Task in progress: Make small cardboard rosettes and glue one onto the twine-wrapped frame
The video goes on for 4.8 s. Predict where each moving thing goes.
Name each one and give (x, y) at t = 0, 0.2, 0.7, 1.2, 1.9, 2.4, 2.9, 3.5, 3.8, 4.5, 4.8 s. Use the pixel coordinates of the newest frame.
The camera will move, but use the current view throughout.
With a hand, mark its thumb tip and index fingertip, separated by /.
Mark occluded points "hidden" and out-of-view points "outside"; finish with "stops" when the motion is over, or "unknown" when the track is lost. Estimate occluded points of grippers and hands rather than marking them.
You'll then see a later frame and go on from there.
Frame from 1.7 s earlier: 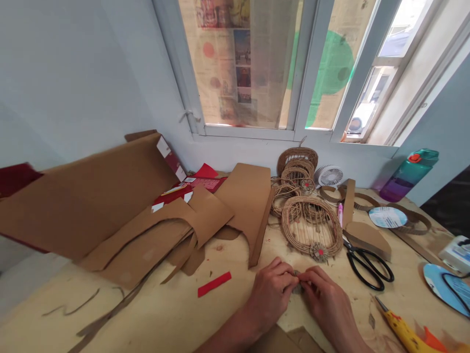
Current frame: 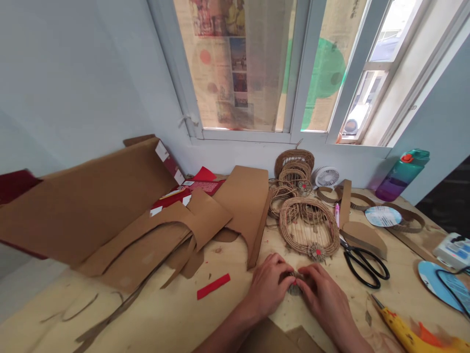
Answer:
small pleated cardboard rosette: (295, 283) (295, 285) (293, 285) (297, 279) (297, 279) (298, 278) (297, 284) (304, 278) (298, 280) stops
left hand: (293, 279)/(298, 275) (293, 281)/(298, 280) (292, 287)/(297, 282) (294, 291)/(294, 283) (299, 292)/(289, 277) (299, 292)/(289, 277) (299, 293)/(300, 291) (301, 288)/(300, 296) (304, 295)/(297, 279) (303, 290)/(295, 278) (304, 288)/(295, 278)
right hand: (298, 279)/(298, 277) (296, 282)/(295, 282) (296, 286)/(292, 282) (297, 291)/(294, 282) (299, 289)/(304, 290) (302, 288)/(302, 290) (302, 287)/(300, 287) (307, 287)/(305, 280) (304, 283)/(303, 284) (302, 280)/(304, 286) (302, 278)/(306, 287)

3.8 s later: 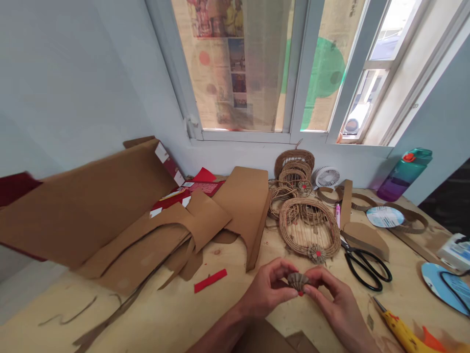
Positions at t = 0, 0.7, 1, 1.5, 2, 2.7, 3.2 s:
left hand: (304, 298)/(297, 282) (302, 293)/(294, 281) (303, 292)/(294, 281) (294, 291)/(298, 285) (293, 287)/(295, 298) (293, 286)/(297, 300) (293, 285)/(299, 291)
right hand: (304, 286)/(303, 287) (301, 282)/(304, 289) (302, 280)/(306, 290) (299, 288)/(298, 285) (305, 287)/(301, 295) (311, 295)/(301, 296) (313, 300)/(299, 293)

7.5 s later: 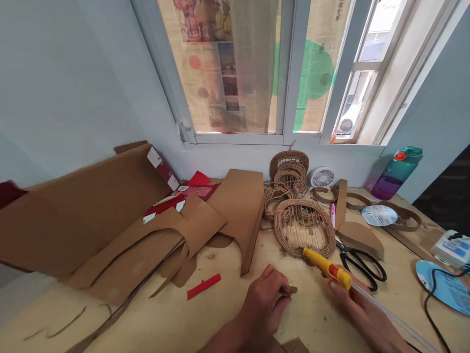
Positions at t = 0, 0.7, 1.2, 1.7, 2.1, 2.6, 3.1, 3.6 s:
small pleated cardboard rosette: (289, 290) (275, 267) stops
yellow hot glue gun: (329, 269) (309, 245) (299, 248) (303, 251) stops
left hand: (284, 294)/(288, 295) (276, 274)/(274, 270) (278, 277)/(275, 269) stops
right hand: (332, 284)/(324, 281) (328, 267)/(326, 276) (320, 270)/(326, 288) (321, 270)/(332, 292) (320, 270)/(333, 292) (321, 269)/(334, 291) (321, 271)/(334, 293) (324, 271)/(340, 296)

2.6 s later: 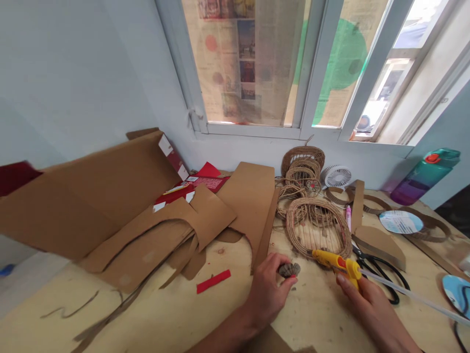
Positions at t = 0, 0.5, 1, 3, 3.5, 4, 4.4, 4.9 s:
small pleated cardboard rosette: (289, 270) (289, 270) (289, 269) (289, 266) (307, 261) (307, 250) stops
yellow hot glue gun: (339, 264) (339, 265) (341, 266) hidden outside stops
left hand: (291, 280)/(290, 271) (291, 282)/(291, 272) (291, 281)/(291, 272) (294, 277)/(292, 268) (310, 270)/(309, 256) (310, 260)/(312, 247) unknown
right hand: (337, 276)/(350, 300) (338, 278)/(351, 303) (341, 278)/(358, 307) unknown

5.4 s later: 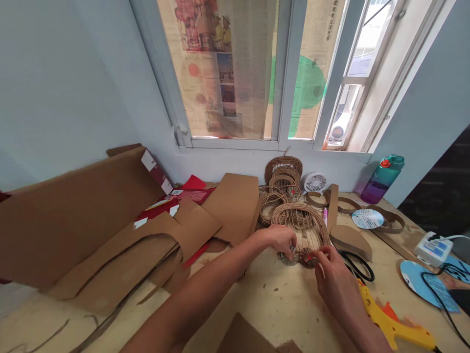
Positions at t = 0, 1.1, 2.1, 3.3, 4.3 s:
small pleated cardboard rosette: (289, 255) (290, 254) hidden (286, 243) (294, 248)
oval twine-wrapped frame: (300, 231) (302, 229) (296, 227) (297, 215) (306, 218)
left hand: (290, 261)/(294, 253) (286, 242)/(283, 247) (299, 256)/(284, 237) (292, 248)/(281, 233) (302, 255)/(291, 233)
right hand: (318, 263)/(310, 258) (298, 253)/(296, 256) (296, 256)/(293, 253) (298, 253)/(295, 250) (300, 255)/(300, 251)

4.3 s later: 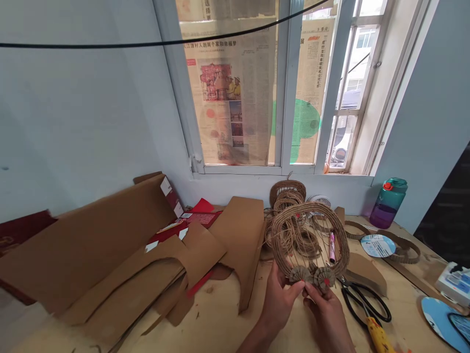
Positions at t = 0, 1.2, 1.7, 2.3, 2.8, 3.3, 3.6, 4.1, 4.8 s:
oval twine-wrapped frame: (310, 243) (307, 244) (306, 242) (305, 244) (307, 244) (305, 243) (301, 243) (305, 241) (301, 245)
left hand: (306, 283)/(295, 259) (306, 286)/(297, 267) (302, 280)/(298, 268) (304, 280)/(300, 272) (304, 282)/(300, 274) (303, 281)/(299, 271) (288, 267)/(295, 269) (294, 270)/(299, 269) (300, 278)/(301, 274)

